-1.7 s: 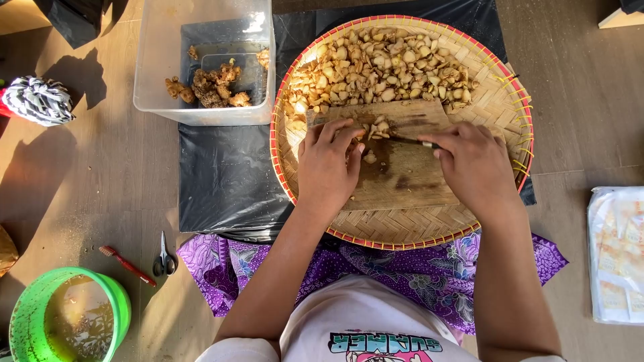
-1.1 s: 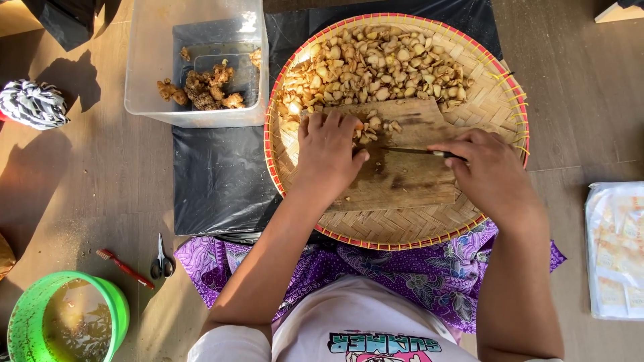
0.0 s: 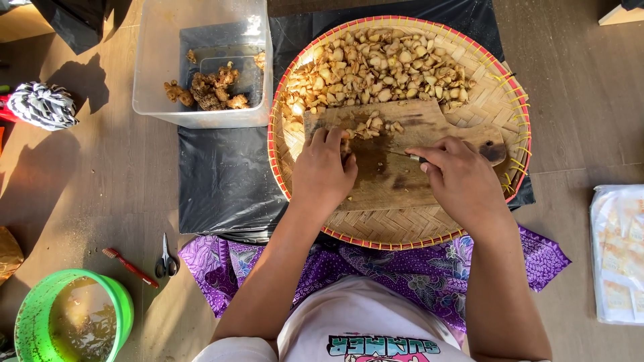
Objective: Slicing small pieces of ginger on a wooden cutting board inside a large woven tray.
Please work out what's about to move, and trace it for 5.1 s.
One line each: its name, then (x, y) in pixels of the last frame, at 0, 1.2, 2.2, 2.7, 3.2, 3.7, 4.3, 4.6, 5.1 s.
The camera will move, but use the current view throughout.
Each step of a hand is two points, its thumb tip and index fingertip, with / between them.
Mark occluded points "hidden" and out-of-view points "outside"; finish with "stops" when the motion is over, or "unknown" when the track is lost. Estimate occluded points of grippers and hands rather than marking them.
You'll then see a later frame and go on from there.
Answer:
small dark-handled knife: (406, 156) (376, 117) (389, 152) (380, 183) (371, 177) (376, 172) (387, 175) (380, 171) (366, 147)
knobby piece of ginger: (345, 146) (341, 160) (350, 161) (358, 167) (357, 164) (358, 159) stops
small bunch of ginger slices: (372, 128) (349, 113) hidden hidden hidden hidden hidden hidden hidden
left hand: (351, 158)/(343, 136) (343, 179)/(340, 158) (348, 174)/(349, 141) (357, 178)/(359, 158) (354, 176)/(358, 158) (355, 171)/(359, 152) (345, 170)/(359, 153) (352, 170)/(358, 151) (352, 165)/(360, 151)
right hand: (426, 167)/(412, 150) (390, 119)/(380, 111) (401, 168)/(396, 152) (387, 207)/(377, 171) (387, 213)/(371, 170) (389, 202)/(378, 172) (402, 206)/(388, 172) (392, 203)/(380, 169) (377, 176)/(368, 150)

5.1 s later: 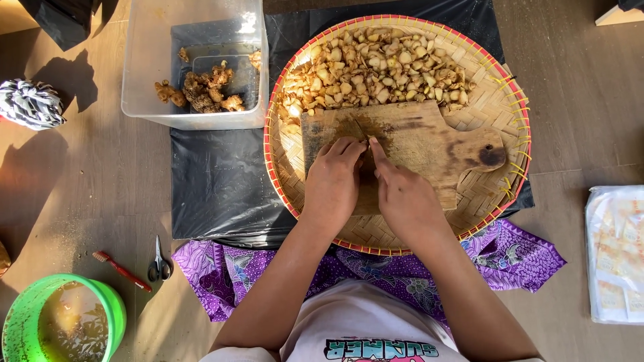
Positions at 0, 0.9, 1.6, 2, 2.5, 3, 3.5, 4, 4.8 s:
small dark-handled knife: (370, 142) (379, 157) (388, 165) (381, 167) (367, 149) (371, 152) (382, 164) stops
right hand: (381, 171)/(372, 145) (391, 192)/(378, 159) (399, 193)/(388, 163) (391, 204)/(379, 166) (380, 177)/(367, 149) (383, 180)/(370, 155) (390, 189)/(379, 179) (389, 196)/(377, 166) (389, 193)/(379, 161)

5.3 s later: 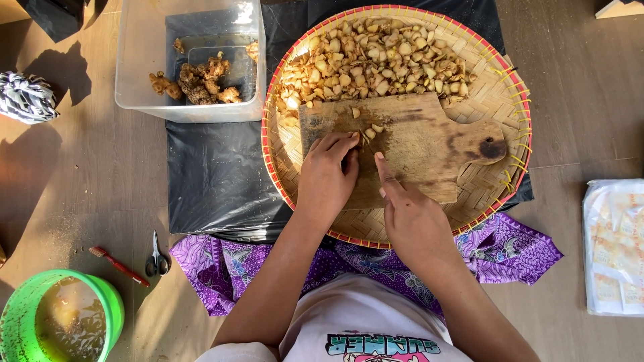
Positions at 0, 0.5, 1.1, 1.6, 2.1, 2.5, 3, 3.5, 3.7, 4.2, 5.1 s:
small dark-handled knife: (377, 159) (374, 156) (374, 153) (380, 166) (371, 153) (370, 151) (378, 160) (363, 138) (367, 146) (375, 161) (370, 155)
right hand: (387, 192)/(376, 156) (386, 184)/(373, 155) (384, 190)/(372, 153) (395, 198)/(384, 171) (381, 186)/(373, 153) (382, 180)/(371, 153) (392, 193)/(381, 161) (378, 166)/(366, 142) (383, 178)/(369, 150) (390, 191)/(376, 157) (390, 191)/(374, 162)

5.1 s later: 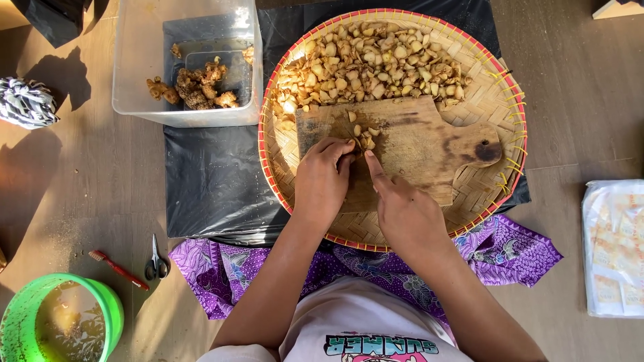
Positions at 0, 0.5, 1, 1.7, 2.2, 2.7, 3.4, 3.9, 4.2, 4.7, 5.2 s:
small dark-handled knife: (367, 157) (378, 170) (374, 167) (378, 169) (379, 160) (375, 158) (376, 165) (365, 156) (365, 155) (373, 158) (359, 147)
right hand: (387, 193)/(371, 164) (399, 197)/(382, 169) (382, 201)/(372, 166) (394, 197)/(382, 168) (392, 189)/(380, 159) (389, 190)/(377, 159) (392, 196)/(379, 170) (382, 192)/(367, 162) (380, 189)/(366, 160) (386, 193)/(372, 160) (378, 182)/(360, 152)

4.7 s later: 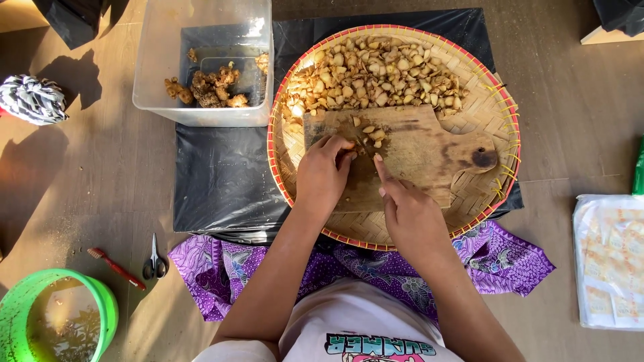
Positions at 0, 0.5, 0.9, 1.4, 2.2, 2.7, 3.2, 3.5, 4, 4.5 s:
small dark-handled knife: (374, 158) (362, 148) (376, 169) (369, 160) (363, 152) (383, 152) (371, 162) (360, 148) (361, 151) (371, 165)
right hand: (387, 191)/(374, 160) (379, 182)/(363, 152) (392, 202)/(379, 174) (384, 192)/(369, 163) (381, 183)/(365, 158) (400, 182)/(386, 153) (384, 191)/(371, 167) (370, 177)/(361, 153) (371, 180)/(362, 162) (389, 195)/(377, 170)

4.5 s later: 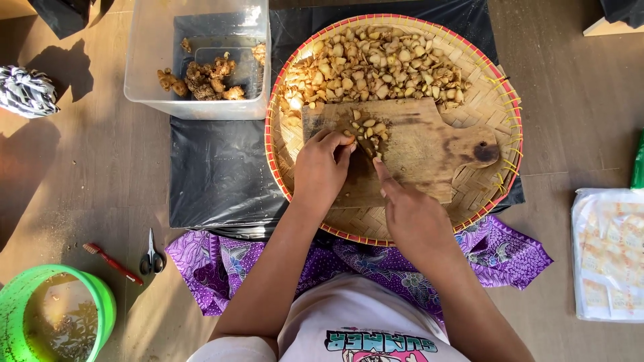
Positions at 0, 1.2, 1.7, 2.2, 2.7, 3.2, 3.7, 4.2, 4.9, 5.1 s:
small dark-handled knife: (373, 160) (376, 166) (371, 164) (366, 157) (366, 159) (372, 162) (360, 142) (360, 144) (373, 168) (373, 161)
right hand: (392, 191)/(379, 166) (390, 195)/(380, 167) (382, 200)/(371, 161) (378, 189)/(368, 158) (379, 190)/(369, 160) (383, 192)/(373, 160) (369, 170)/(360, 148) (370, 173)/(360, 146) (387, 198)/(377, 170) (387, 193)/(377, 160)

